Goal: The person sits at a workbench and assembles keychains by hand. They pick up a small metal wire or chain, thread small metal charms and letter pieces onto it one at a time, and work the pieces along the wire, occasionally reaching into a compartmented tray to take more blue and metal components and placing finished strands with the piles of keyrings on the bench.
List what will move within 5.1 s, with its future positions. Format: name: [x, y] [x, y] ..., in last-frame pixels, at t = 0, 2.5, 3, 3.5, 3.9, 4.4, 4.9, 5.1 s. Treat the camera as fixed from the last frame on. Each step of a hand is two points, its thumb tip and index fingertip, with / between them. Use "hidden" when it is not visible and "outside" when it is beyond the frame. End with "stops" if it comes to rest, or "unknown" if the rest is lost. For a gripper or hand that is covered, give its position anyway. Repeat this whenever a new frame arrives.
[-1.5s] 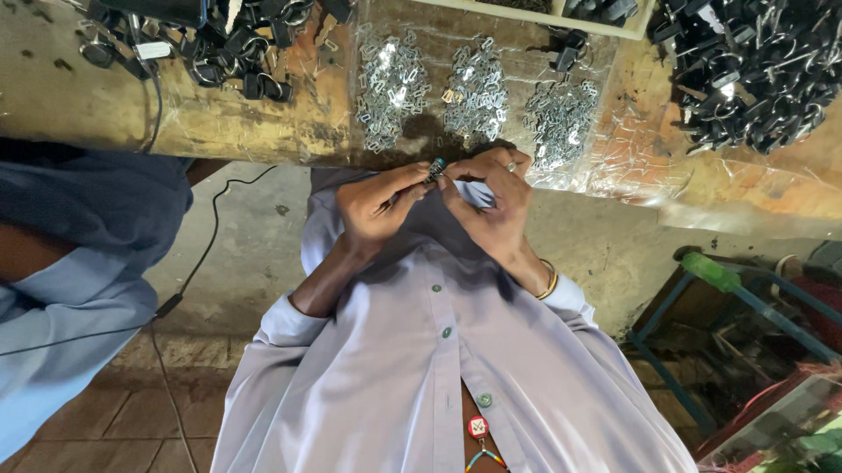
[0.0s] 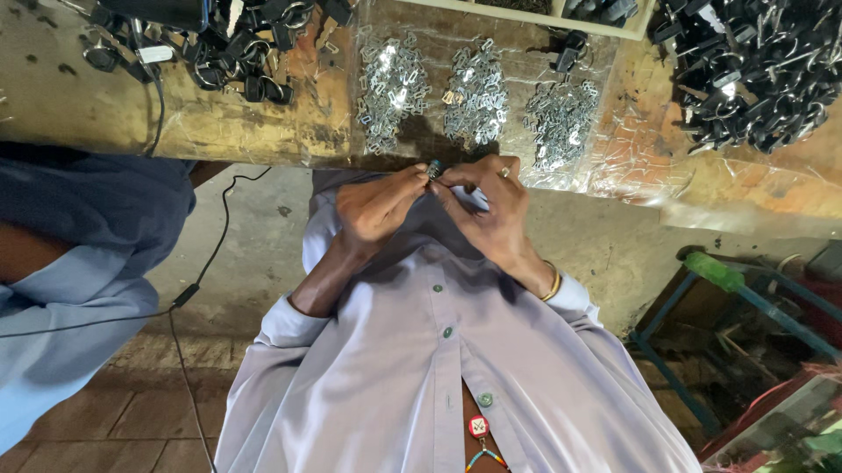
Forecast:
black-headed keys on a ring: hidden hidden hidden [691, 37] [569, 53] [559, 50] hidden hidden
left hand: [422, 184]/[420, 172] [445, 167]/[430, 140] [563, 17]/outside outside outside outside outside outside
right hand: [438, 188]/[450, 175] outside [637, 53]/[655, 45] [699, 39]/[697, 59] [557, 62]/[578, 41] [567, 22]/[580, 5] outside outside

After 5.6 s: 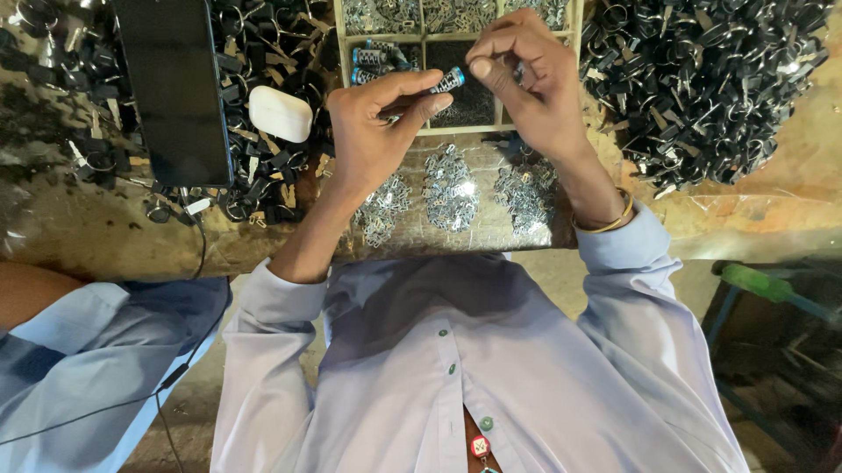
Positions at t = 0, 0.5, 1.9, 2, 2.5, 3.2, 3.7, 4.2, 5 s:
right hand: [471, 66]/[473, 56] [460, 82]/[458, 69] [459, 92]/[476, 61] [456, 90]/[472, 62] [468, 94]/[472, 81] [460, 77]/[460, 67] [465, 74]/[470, 68] [464, 83]/[469, 72] [459, 95]/[456, 81]

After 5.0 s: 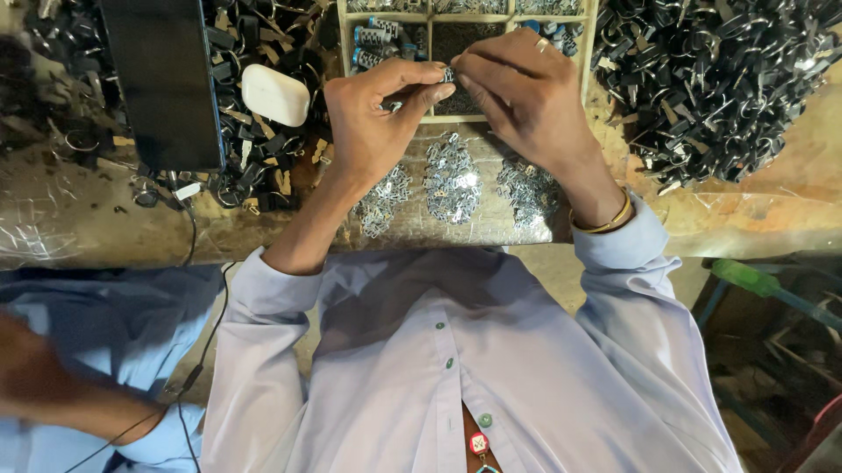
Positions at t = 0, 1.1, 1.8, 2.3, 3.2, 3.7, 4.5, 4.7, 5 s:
blue-tipped metal lock cylinder: [447, 75] [449, 76] [448, 68] [419, 151] [432, 246] [436, 246] [418, 247] stops
left hand: [444, 87]/[435, 70] [447, 90]/[442, 71] [441, 82]/[432, 67] [407, 165]/[394, 152] [428, 257]/[424, 242] [430, 257]/[426, 244] [411, 259]/[405, 245] stops
right hand: [465, 79]/[463, 63] [471, 77]/[464, 65] [524, 122]/[532, 104] [491, 224]/[506, 206] [474, 261]/[479, 251] [452, 252]/[460, 247] [445, 260]/[449, 243] [453, 257]/[453, 247] [462, 239]/[461, 228]

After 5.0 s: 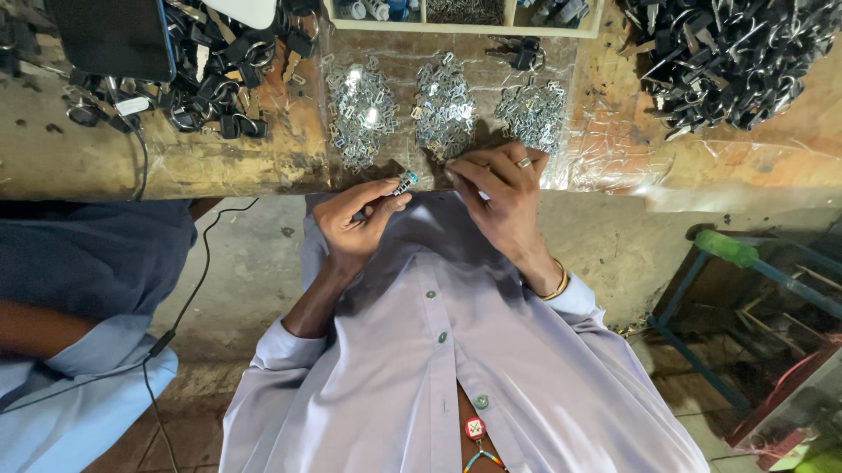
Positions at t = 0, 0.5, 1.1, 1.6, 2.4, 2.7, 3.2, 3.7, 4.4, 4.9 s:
blue-tipped metal lock cylinder: [404, 183] [406, 181] [407, 182] [378, 180] [415, 182] [419, 181] [397, 178] [416, 183] stops
left hand: [401, 196]/[392, 180] [403, 196]/[393, 180] [404, 197]/[394, 181] [376, 194]/[364, 182] [410, 194]/[404, 178] [412, 196]/[404, 179] [390, 194]/[383, 178] [409, 197]/[403, 180] stops
right hand: [453, 177]/[452, 164] [446, 175]/[450, 163] [424, 192]/[424, 177] [399, 192]/[397, 152] [447, 190]/[434, 174] [431, 185]/[438, 169] [421, 194]/[428, 168] [452, 181]/[455, 173] [430, 199]/[434, 180] [477, 168]/[489, 145]

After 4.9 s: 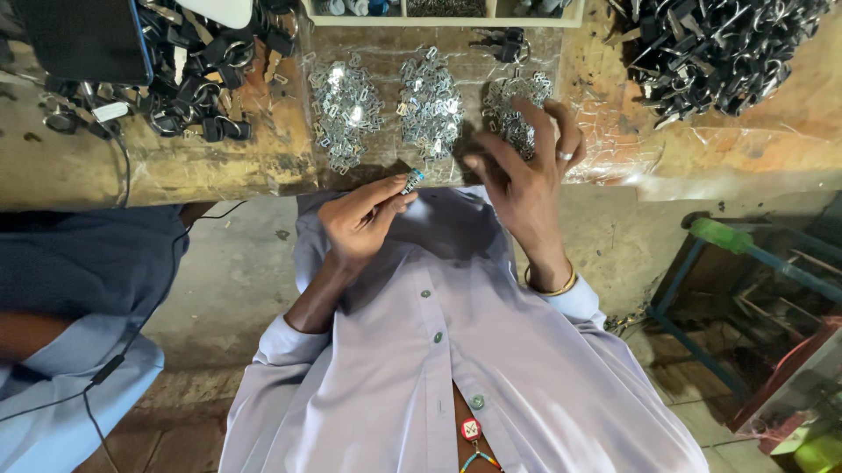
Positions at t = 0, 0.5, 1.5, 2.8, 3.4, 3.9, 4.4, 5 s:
blue-tipped metal lock cylinder: [412, 181] [409, 180] [444, 202] [418, 180] [420, 178] [419, 190] [408, 184] [414, 180]
black-headed keys on a ring: [507, 43] [507, 43] [507, 43] [507, 43] [507, 43] [507, 43] [557, 97] [462, 173]
left hand: [401, 194]/[398, 178] [401, 193]/[396, 176] [433, 217]/[431, 202] [410, 194]/[406, 177] [410, 198]/[412, 182] [414, 204]/[424, 194] [409, 187]/[399, 171] [412, 187]/[405, 171]
right hand: [467, 163]/[478, 139] [460, 205]/[457, 198] [448, 229]/[443, 212] [461, 204]/[460, 196] [432, 194]/[438, 182] [429, 220]/[435, 192] [533, 108]/[556, 89] [445, 183]/[444, 163]

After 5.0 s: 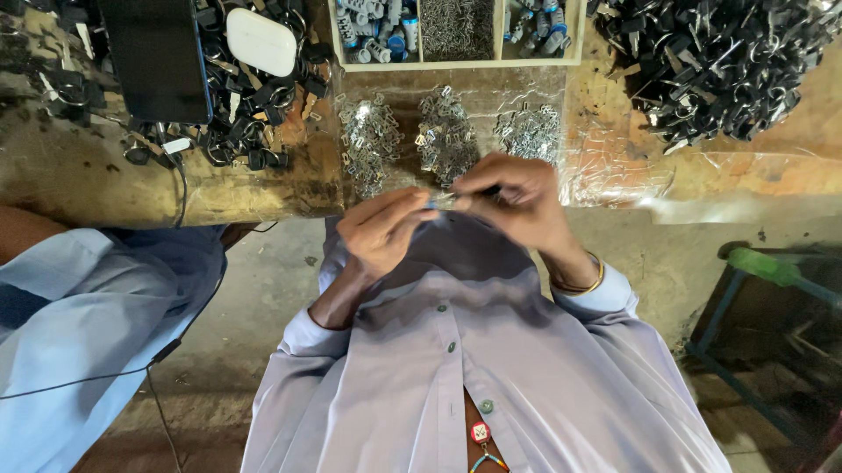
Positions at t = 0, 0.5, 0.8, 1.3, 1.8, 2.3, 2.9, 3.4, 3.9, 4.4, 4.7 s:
blue-tipped metal lock cylinder: [432, 202] [493, 104] hidden hidden hidden hidden hidden hidden hidden hidden hidden
black-headed keys on a ring: [475, 196] [549, 86] hidden hidden hidden hidden hidden hidden hidden hidden hidden
blue-tipped metal lock cylinder: hidden hidden hidden hidden hidden hidden [449, 21] [405, 9] [414, 6] outside [437, 0]
black-headed keys on a ring: hidden hidden hidden [625, 27] [631, 65] [645, 86] [676, 80] [548, 89] [500, 85] stops
left hand: [430, 210]/[423, 195] [440, 234]/[420, 205] [442, 228]/[424, 201] [433, 130]/[426, 104] [496, 27]/[501, 9] [481, 23]/[503, 13] [465, 41]/[466, 6] [423, 20]/outside [425, 17]/outside [424, 15]/outside [433, 18]/outside
right hand: [460, 205]/[458, 187] [557, 115]/[524, 92] unknown

